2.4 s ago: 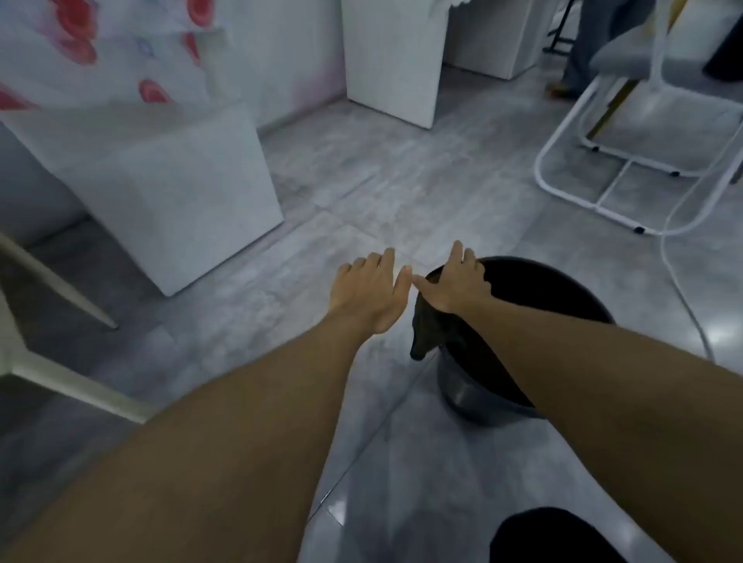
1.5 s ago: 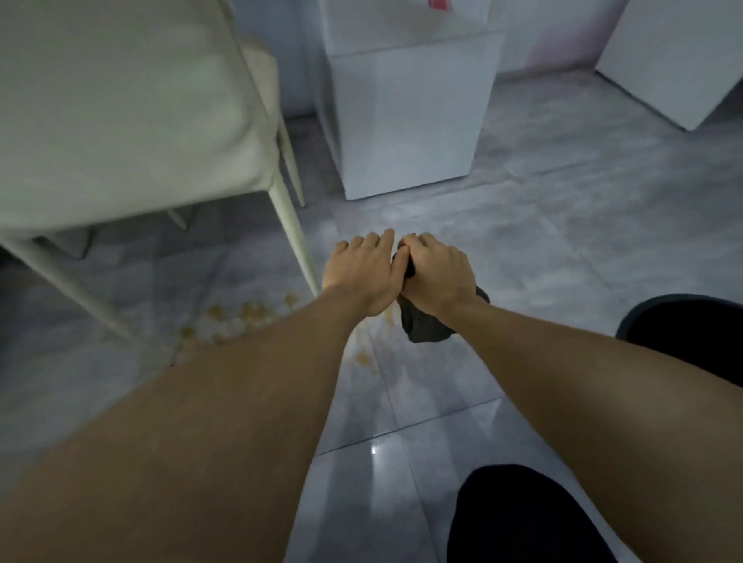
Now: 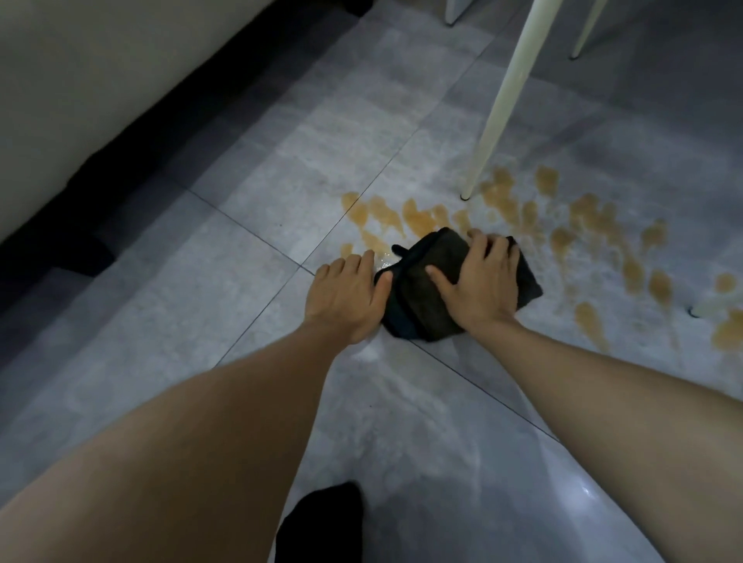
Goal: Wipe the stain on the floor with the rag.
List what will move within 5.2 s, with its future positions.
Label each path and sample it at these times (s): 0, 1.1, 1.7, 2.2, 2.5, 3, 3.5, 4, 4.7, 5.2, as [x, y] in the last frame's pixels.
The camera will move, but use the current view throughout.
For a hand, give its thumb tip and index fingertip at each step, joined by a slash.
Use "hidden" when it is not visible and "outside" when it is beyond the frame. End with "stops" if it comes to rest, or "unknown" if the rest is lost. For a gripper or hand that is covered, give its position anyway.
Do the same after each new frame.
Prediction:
dark rag: [450, 286] [386, 238] [378, 212] [376, 215] [426, 254] [494, 270] [543, 261] [531, 202] [504, 158] [560, 188]
left hand: [385, 273]/[367, 255] [346, 240]/[317, 217] [342, 236]/[310, 213] [336, 238]/[309, 214] [338, 240]/[319, 216] [422, 251]/[416, 226] [492, 232]/[477, 198] [497, 244]/[471, 193] [494, 234]/[460, 207] [480, 231]/[456, 204]
right hand: [430, 267]/[472, 237] [351, 251]/[366, 219] [348, 225]/[358, 195] [341, 227]/[354, 195] [393, 261]/[406, 227] [458, 275]/[474, 240] [506, 261]/[523, 230] [498, 204]/[512, 177] [461, 164]/[487, 135] [511, 185]/[547, 164]

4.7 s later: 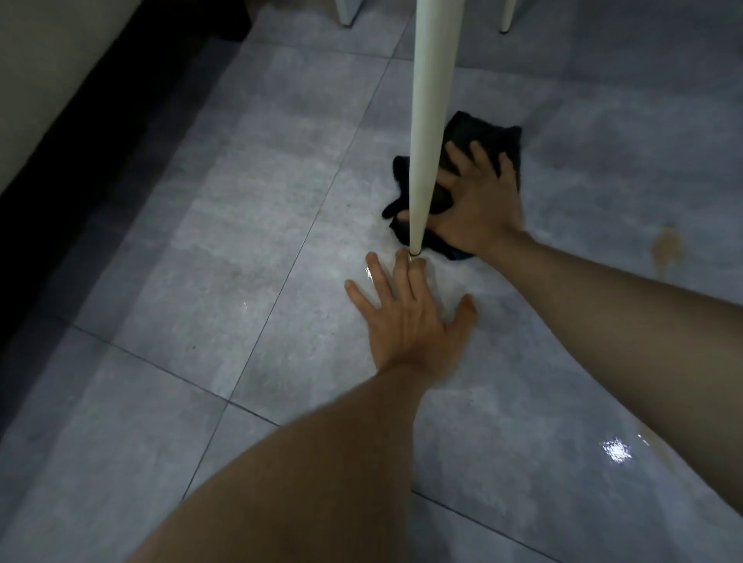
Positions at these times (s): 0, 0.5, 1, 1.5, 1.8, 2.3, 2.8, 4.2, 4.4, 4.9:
dark rag: [456, 186] [536, 211] [542, 343] [644, 315] [618, 311] [677, 445] outside outside outside outside
left hand: [467, 295]/[417, 260] [449, 292]/[412, 257] [433, 290]/[409, 263] [546, 353]/[515, 297] [533, 339]/[517, 289] [525, 339]/[508, 290] [617, 379]/[610, 324] outside/[690, 293] outside/[696, 299] [742, 385]/[709, 351]
right hand: [404, 209]/[428, 158] [474, 222]/[512, 179] [498, 360]/[511, 308] [588, 313]/[620, 273] [564, 322]/[584, 276] [623, 451]/[645, 397] outside outside outside outside

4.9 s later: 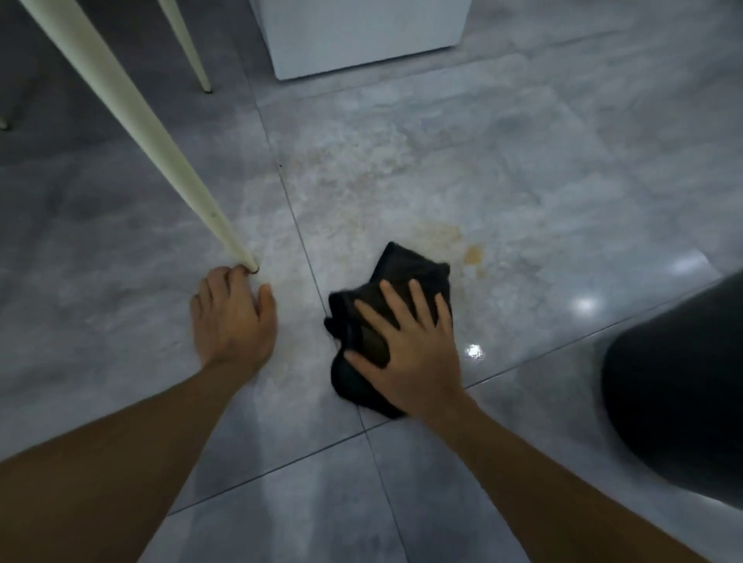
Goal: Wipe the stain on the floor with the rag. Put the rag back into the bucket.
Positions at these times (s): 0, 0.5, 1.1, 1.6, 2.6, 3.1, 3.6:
dark rag: [387, 327] [461, 323] [468, 216] [464, 256] [362, 307] [506, 195] outside
left hand: [263, 285]/[244, 275] [372, 264]/[348, 229] [375, 257]/[358, 221] [358, 261]/[347, 226] [351, 318]/[316, 309] [437, 178]/[442, 173] outside
right hand: [351, 342]/[365, 300] [419, 331]/[439, 291] [421, 217]/[450, 190] [420, 263]/[446, 231] [376, 277]/[392, 270] [606, 139]/[629, 135] outside

